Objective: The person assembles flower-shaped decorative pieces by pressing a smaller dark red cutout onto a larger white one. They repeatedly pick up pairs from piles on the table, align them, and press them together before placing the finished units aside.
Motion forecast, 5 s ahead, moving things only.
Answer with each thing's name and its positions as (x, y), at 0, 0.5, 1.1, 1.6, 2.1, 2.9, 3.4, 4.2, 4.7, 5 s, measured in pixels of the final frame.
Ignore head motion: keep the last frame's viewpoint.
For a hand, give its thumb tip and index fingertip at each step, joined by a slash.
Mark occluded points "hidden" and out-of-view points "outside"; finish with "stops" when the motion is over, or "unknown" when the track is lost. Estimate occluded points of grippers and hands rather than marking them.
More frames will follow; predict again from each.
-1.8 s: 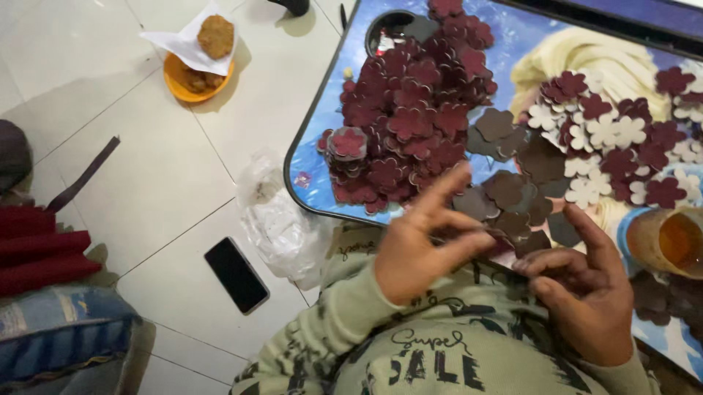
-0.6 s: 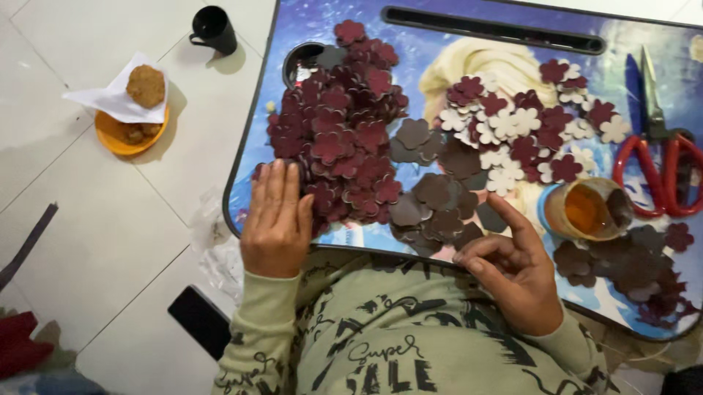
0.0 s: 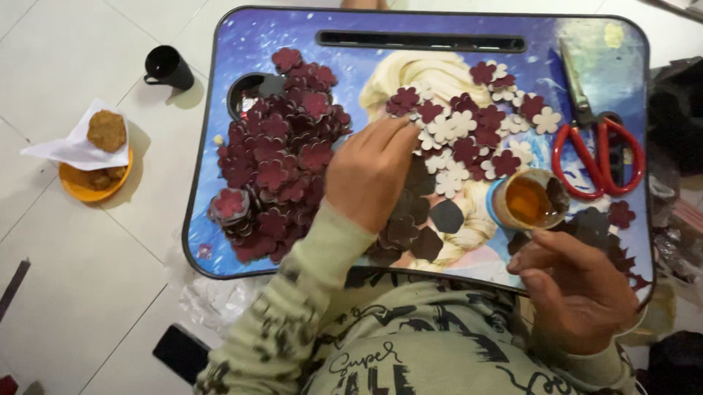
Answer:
small maroon flower cutout with white back: hidden hidden (427, 147) (443, 238) (445, 250) (435, 254) (418, 281) (421, 268) stops
left hand: (411, 147)/(415, 128) (457, 135)/(456, 114) (435, 153)/(433, 142) (426, 240)/(427, 196) (428, 248)/(427, 196) (414, 248)/(407, 198) (403, 272)/(408, 248) (353, 241)/(340, 221) (357, 239)/(347, 225) (383, 176)/(373, 154)
right hand: (529, 266)/(545, 234) (521, 227)/(549, 196) (507, 246)/(538, 219) (497, 273)/(496, 254) (464, 261)/(449, 246) (485, 282)/(480, 274) (435, 284)/(450, 250) (437, 273)/(439, 232) stops

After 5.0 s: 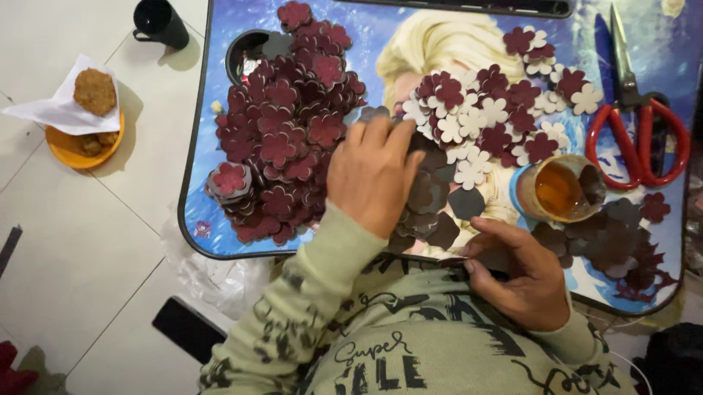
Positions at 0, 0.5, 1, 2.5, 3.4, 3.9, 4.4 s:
small maroon flower cutout with white back: (453, 260) (456, 260) (455, 262) (433, 248) stops
large dark brown flower cutout: (429, 151) (423, 137) (413, 191) (431, 248) stops
left hand: (421, 156)/(413, 129) (413, 139)/(394, 107) (406, 196)/(413, 180) (410, 240)/(410, 195) (413, 247)/(405, 195) (415, 253)/(408, 198) (416, 255)/(410, 197)
right hand: (470, 267)/(479, 219) (472, 267)/(483, 221) (472, 267)/(481, 220) (454, 246)/(467, 182) (454, 240)/(469, 181) (447, 249)/(458, 186) (448, 246)/(461, 185)

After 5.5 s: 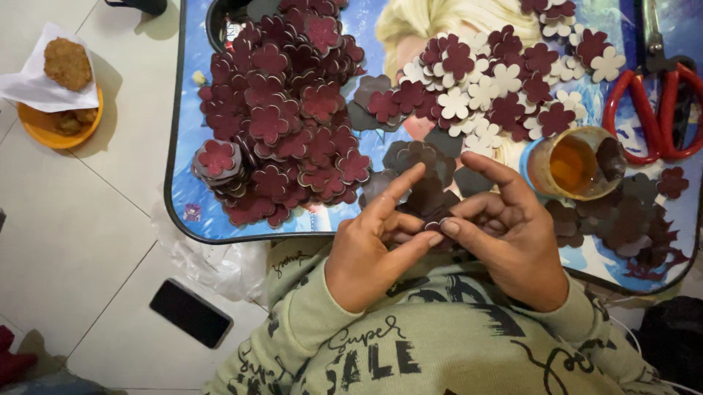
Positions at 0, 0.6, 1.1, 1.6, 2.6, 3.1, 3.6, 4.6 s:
small maroon flower cutout with white back: (434, 227) (422, 220) (396, 230) (196, 153) (200, 160) stops
large dark brown flower cutout: (434, 224) (422, 221) (396, 231) (203, 156) (202, 162) stops
small maroon flower cutout with white back: (410, 97) (410, 97) (410, 97) (410, 97) (410, 97) (410, 97) (404, 108) (447, 223)
left hand: (434, 241)/(415, 167) (403, 237)/(396, 180) (364, 241)/(362, 187) (169, 156)/(141, 129) (240, 177)/(206, 151) (404, 106)/(398, 79) (410, 93)/(405, 84) (432, 221)/(430, 162)
right hand: (453, 224)/(468, 159) (437, 233)/(458, 155) (409, 242)/(427, 156) (424, 211)/(482, 142) (498, 237)/(556, 190) (563, 218)/(616, 192) (523, 204)/(566, 171) (485, 243)/(470, 227)

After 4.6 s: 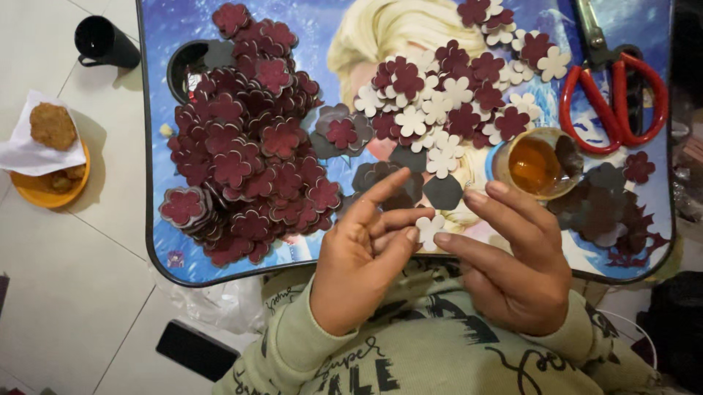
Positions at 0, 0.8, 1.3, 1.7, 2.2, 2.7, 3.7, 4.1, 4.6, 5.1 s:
small maroon flower cutout with white back: (431, 232) (422, 233) (422, 256) (419, 267) (436, 251) (437, 251) (400, 243) (399, 246) (398, 246) (396, 240)
large dark brown flower cutout: hidden hidden (393, 212) (393, 212) (391, 205) (391, 234) (396, 244) (397, 249) (397, 249) (395, 242)
left hand: (412, 234)/(403, 175) (404, 235)/(396, 176) (400, 251)/(396, 192) (398, 263)/(401, 227) (392, 218)/(380, 188) (384, 236)/(388, 209) (372, 247)/(378, 195) (376, 246)/(369, 190) (386, 252)/(365, 186) (380, 245)/(361, 183)
right hand: (468, 249)/(448, 236) (456, 242)/(432, 228) (450, 258)/(461, 235) (438, 267)/(455, 231) (456, 259)/(477, 216) (454, 254)/(468, 188) (415, 245)/(423, 163) (410, 248)/(421, 165) (410, 244)/(425, 161) (420, 240)/(439, 158)

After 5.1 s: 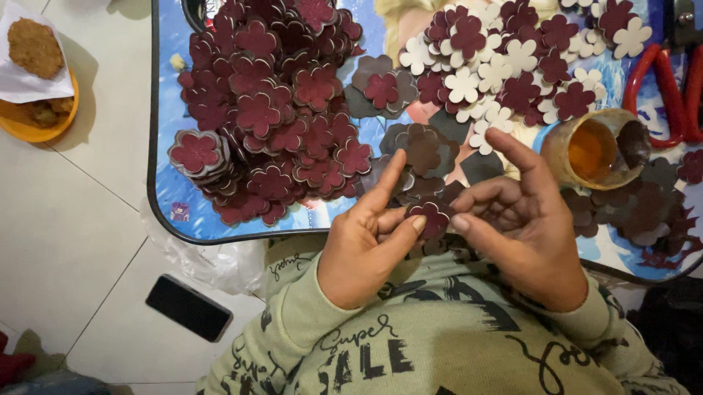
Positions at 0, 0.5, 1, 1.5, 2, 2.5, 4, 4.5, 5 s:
small maroon flower cutout with white back: (429, 219) (437, 217) (443, 224) (449, 226) (446, 234) (447, 238) (172, 165) (180, 164) (187, 163)
large dark brown flower cutout: (429, 222) (437, 219) (443, 225) (449, 223) (445, 232) (448, 236) (180, 166) (186, 165) (192, 165)
left hand: (417, 223)/(399, 153) (425, 228)/(395, 151) (432, 240)/(401, 150) (437, 233)/(398, 145) (447, 251)/(428, 166) (442, 237)/(426, 170) (130, 158)/(70, 127) (220, 164)/(175, 132) (231, 167)/(192, 135)
right hand: (461, 222)/(495, 134) (458, 224)/(481, 145) (461, 228)/(486, 142) (452, 249)/(475, 151) (467, 240)/(511, 144) (454, 258)/(496, 150) (493, 208)/(521, 140) (488, 211)/(522, 130) (480, 222)/(522, 135)

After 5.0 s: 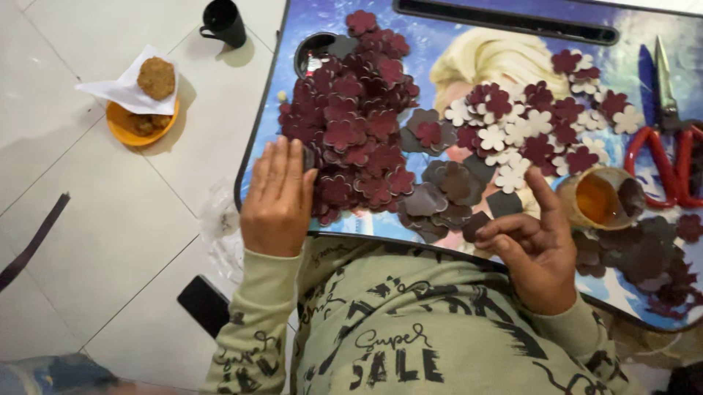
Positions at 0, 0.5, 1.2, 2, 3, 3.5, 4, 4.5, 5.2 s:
small maroon flower cutout with white back: (428, 133) hidden hidden (485, 213) (491, 241) (486, 239) (481, 266) (500, 257) (514, 261)
left hand: (313, 166)/(294, 138) (424, 139)/(438, 106) (447, 158)/(442, 132) (479, 223)/(485, 193) (471, 239)/(445, 170) (468, 234)/(439, 171) (463, 258)/(441, 194) (440, 235)/(445, 205) (446, 221)/(448, 200)
right hand: (499, 239)/(536, 174) (526, 250)/(531, 207) (556, 229)/(596, 206) (566, 278)/(580, 256) (518, 255)/(507, 236) (519, 257)/(505, 237) (502, 270)/(527, 240) (515, 272)/(551, 237) (534, 266)/(550, 225)

